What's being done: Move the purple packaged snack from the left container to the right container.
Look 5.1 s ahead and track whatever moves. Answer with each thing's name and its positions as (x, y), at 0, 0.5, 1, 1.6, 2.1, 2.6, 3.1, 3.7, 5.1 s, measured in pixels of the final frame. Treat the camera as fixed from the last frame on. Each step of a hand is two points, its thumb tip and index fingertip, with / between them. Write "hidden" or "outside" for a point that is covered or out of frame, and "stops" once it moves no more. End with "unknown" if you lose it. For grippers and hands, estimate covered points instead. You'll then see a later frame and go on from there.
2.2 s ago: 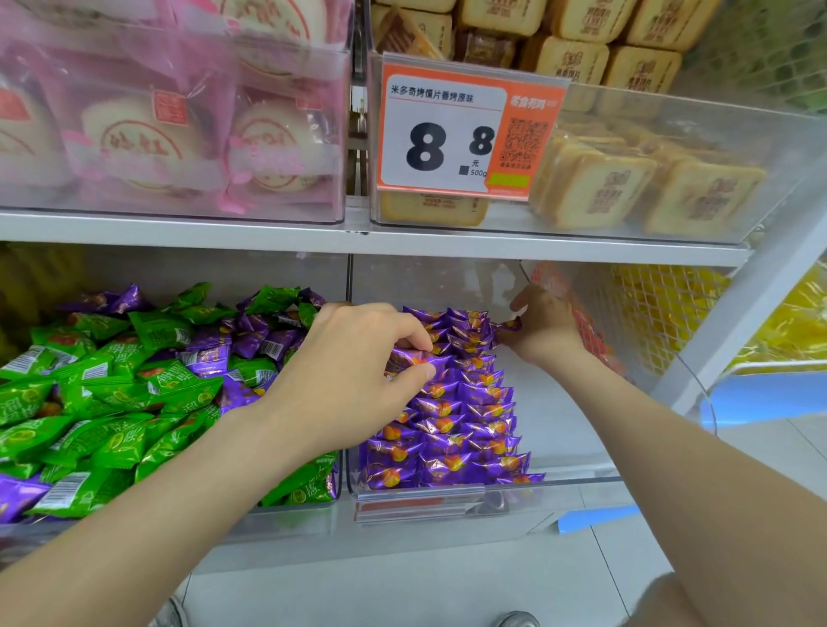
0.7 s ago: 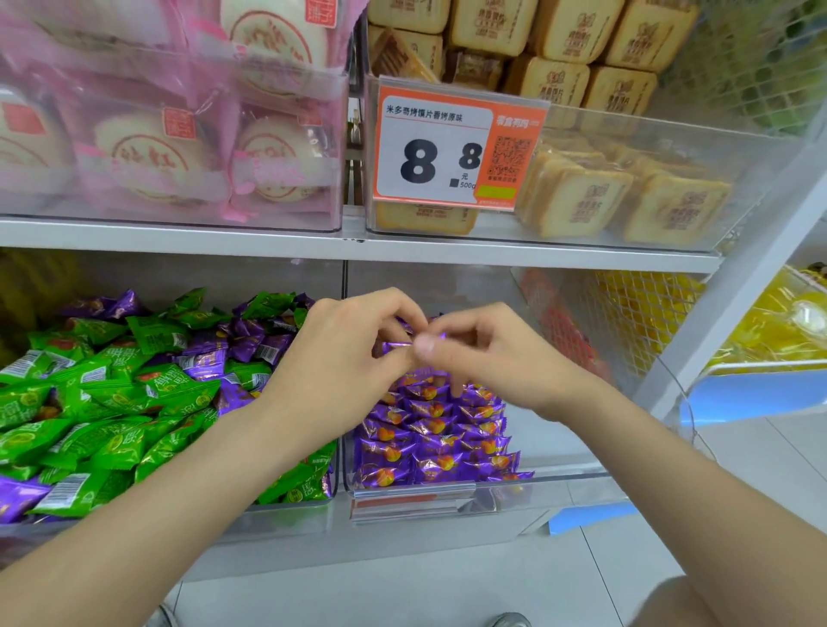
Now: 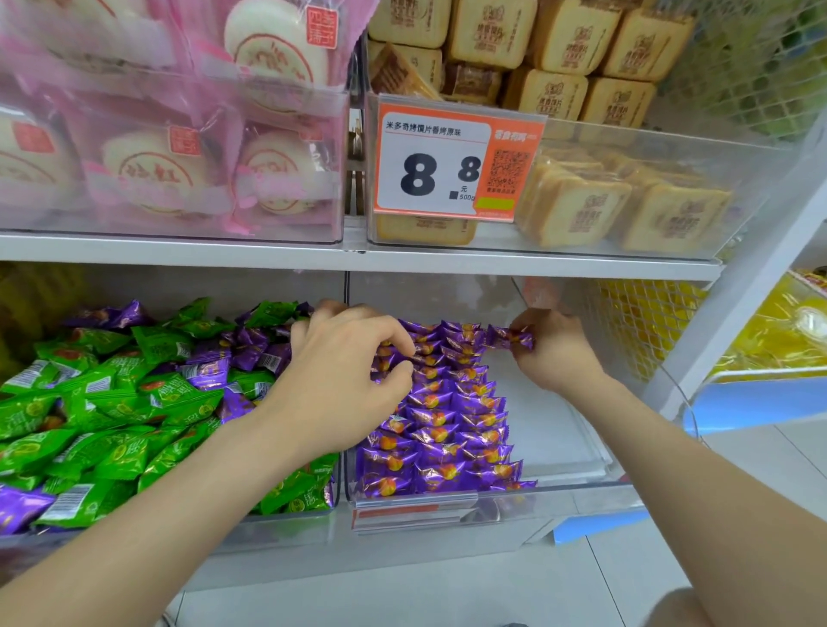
purple snack packet: (512, 337) (500, 343) (493, 345) (478, 350) (478, 350) (478, 350) hidden hidden hidden
purple snack packet: (207, 368) (207, 368) (207, 368) (217, 380) (224, 389) (266, 350) (339, 338) (507, 344) hidden
purple snack packet: hidden hidden hidden hidden hidden (185, 358) (268, 340) (397, 352) (403, 355)
left hand: (413, 357)/(415, 353) (402, 360)/(406, 361) (329, 341)/(337, 342) (235, 419)/(259, 390) (243, 416)/(212, 380) (260, 387)/(250, 340) (294, 353)/(316, 325) (397, 365)/(417, 349) (414, 367)/(417, 351)
right hand: (519, 344)/(512, 334) (510, 351)/(506, 336) (445, 334)/(431, 345) (284, 380)/(262, 362) (287, 358)/(272, 353) (308, 344)/(303, 331) (360, 348)/(343, 333) (519, 356)/(509, 342) (426, 354)/(417, 351)

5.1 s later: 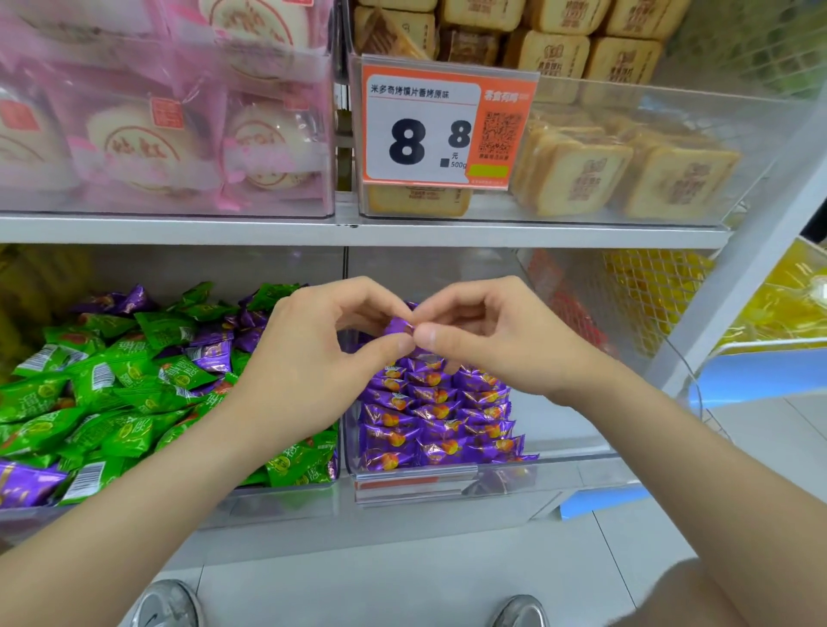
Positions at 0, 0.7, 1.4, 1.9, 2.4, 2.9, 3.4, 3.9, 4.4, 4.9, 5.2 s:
purple snack packet: (399, 330) (525, 333) (514, 337) (512, 341) (509, 345) (509, 345) (509, 345) (509, 345) (509, 345) hidden hidden
purple snack packet: hidden hidden hidden hidden hidden (255, 381) (248, 380) (239, 353) (226, 318) (360, 315) (464, 312)
purple snack packet: hidden hidden hidden hidden hidden hidden hidden (214, 347) (204, 332) (261, 305) (395, 327)
left hand: (411, 342)/(413, 325) (413, 372)/(416, 378) (411, 373)/(412, 381) (393, 357)/(402, 358) (244, 375)/(270, 342) (239, 340)/(243, 318) (220, 363)/(229, 337) (214, 377)/(216, 335) (193, 325)/(219, 315) (293, 305)/(322, 302) (388, 335)/(408, 320)
right hand: (423, 329)/(415, 326) (523, 339)/(522, 329) (514, 346)/(506, 338) (503, 321)/(489, 316) (343, 346)/(318, 348) (271, 358)/(262, 347) (267, 395)/(260, 367) (251, 404)/(237, 352) (243, 337)/(243, 286) (367, 301)/(358, 320) (473, 320)/(473, 309)

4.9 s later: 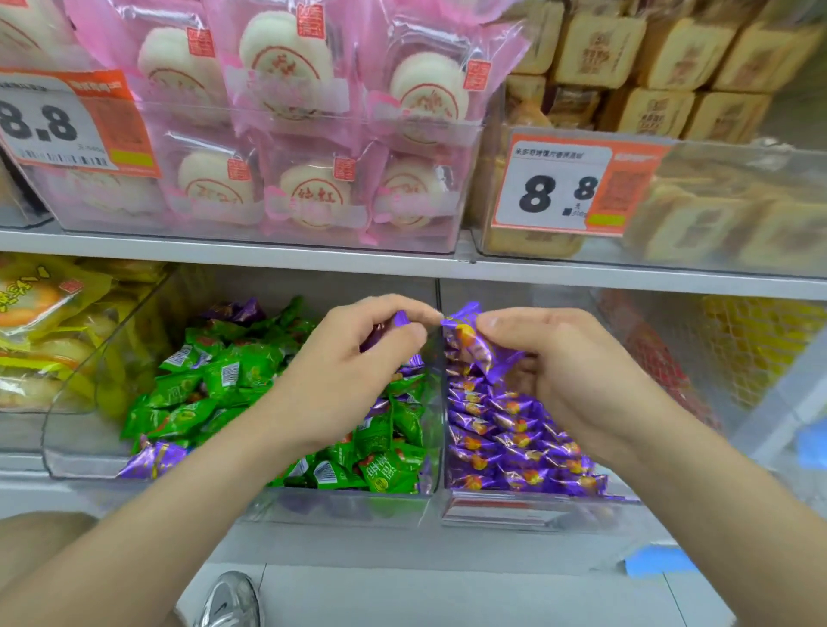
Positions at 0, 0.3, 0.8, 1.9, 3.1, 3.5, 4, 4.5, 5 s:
purple snack packet: (476, 343) (555, 346) (598, 384) (609, 371) hidden hidden hidden hidden hidden
purple snack packet: (390, 327) (512, 356) (519, 381) (533, 394) (602, 400) (604, 400) (600, 404) (595, 410) (595, 410)
left hand: (418, 329)/(441, 328) (498, 363)/(520, 350) (530, 383)/(532, 378) (534, 391)/(532, 386) (555, 445)/(533, 449) (553, 442)/(533, 451) (387, 364)/(398, 366) (360, 433)/(382, 398) (349, 401)/(337, 376)
right hand: (478, 329)/(468, 346) (563, 354)/(562, 343) (602, 384)/(597, 373) (600, 368)/(592, 362) (606, 402)/(603, 388) (598, 411)/(595, 389) (490, 404)/(455, 390) (423, 398)/(406, 382) (399, 386)/(377, 369)

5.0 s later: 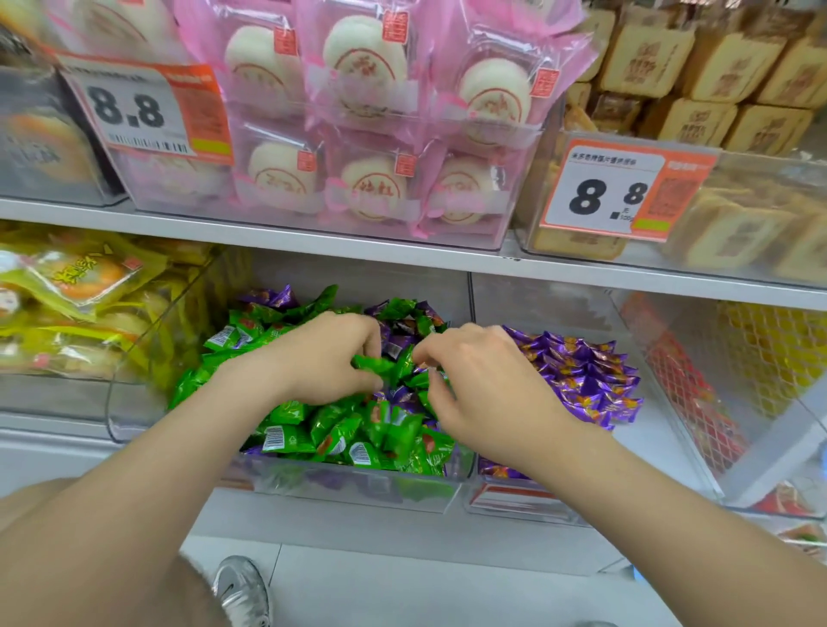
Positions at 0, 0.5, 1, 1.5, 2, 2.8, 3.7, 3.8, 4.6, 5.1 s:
purple snack packet: hidden hidden hidden (374, 333) (457, 330) (663, 391) (642, 418) (639, 415) (684, 425) hidden
purple snack packet: hidden hidden (330, 374) (330, 331) (398, 329) (570, 363) (588, 405) (588, 402) (620, 404) (658, 405)
left hand: (381, 388)/(370, 363) (372, 370)/(380, 330) (334, 396)/(349, 378) (323, 352)/(357, 314) (454, 330)/(440, 326) (571, 373)/(591, 361) (585, 412)/(589, 399) (585, 408)/(592, 396) (617, 412)/(626, 398) (629, 441)/(626, 439)
right hand: (434, 375)/(412, 358) (418, 343)/(401, 335) (434, 407)/(392, 386) (394, 345)/(385, 337) (455, 374)/(446, 317) (646, 398)/(639, 376) (621, 428)/(617, 405) (615, 424)/(610, 400) (646, 365)/(609, 369) (666, 407)/(662, 395)

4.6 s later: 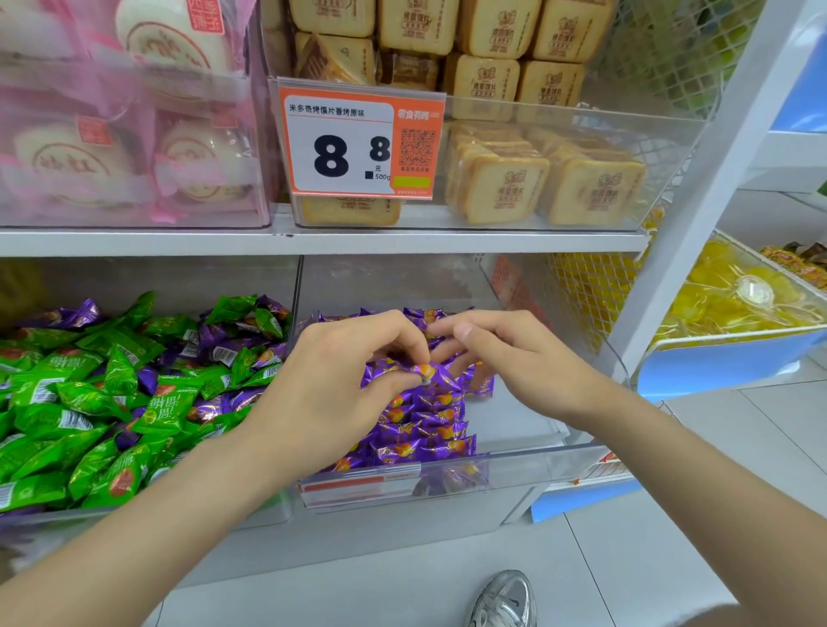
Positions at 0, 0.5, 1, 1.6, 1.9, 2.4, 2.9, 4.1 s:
purple snack packet: (416, 374) (493, 364) (486, 390) (484, 392) (457, 394) hidden hidden hidden
purple snack packet: hidden hidden hidden hidden hidden hidden (207, 405) (103, 364)
left hand: (423, 381)/(423, 366) (434, 409)/(435, 407) (429, 428)/(415, 429) (428, 428)/(414, 431) (378, 423)/(373, 423) (241, 464)/(256, 392) (146, 398)/(163, 358) (69, 430)/(30, 388)
right hand: (461, 327)/(432, 337) (502, 364)/(499, 353) (486, 389)/(482, 378) (488, 400)/(481, 381) (460, 355)/(445, 355) (296, 391)/(269, 409) (224, 396)/(205, 389) (122, 362)/(113, 346)

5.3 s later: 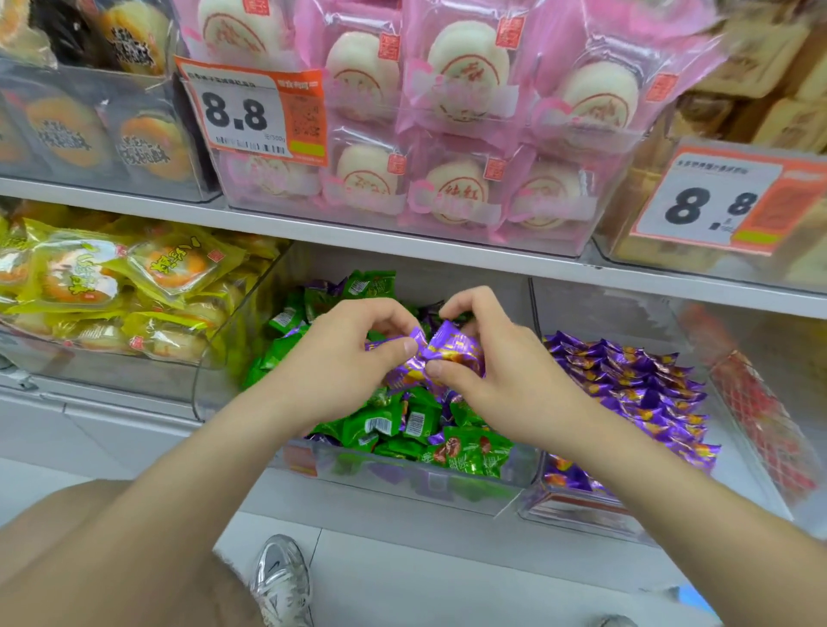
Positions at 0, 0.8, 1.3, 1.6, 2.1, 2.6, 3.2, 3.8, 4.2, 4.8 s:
purple snack packet: (454, 346) (701, 389) (717, 457) (719, 471) (722, 477) (756, 492) hidden hidden hidden hidden
purple snack packet: (411, 361) (619, 377) (689, 444) (691, 458) (687, 469) (712, 443) (741, 486) (724, 491) (726, 494) hidden
purple snack packet: (385, 352) (579, 366) (666, 423) (666, 432) (664, 445) (672, 439) (677, 435) (679, 440) (695, 452) (748, 483)
left hand: (416, 342)/(419, 343) (613, 354)/(620, 356) (697, 427)/(696, 428) (695, 436)/(693, 435) (692, 449)/(690, 448) (697, 434)/(701, 438) (700, 434)/(698, 438) (701, 437)/(702, 444) (696, 440)/(700, 436) (696, 476)/(720, 473)
right hand: (428, 366)/(449, 324) (702, 406)/(693, 374) (720, 476)/(715, 452) (722, 478)/(711, 459) (722, 492)/(712, 470) (732, 431)/(719, 438) (748, 496)/(729, 472) (728, 508)/(728, 486) (731, 504)/(734, 476) (776, 499)/(762, 482)

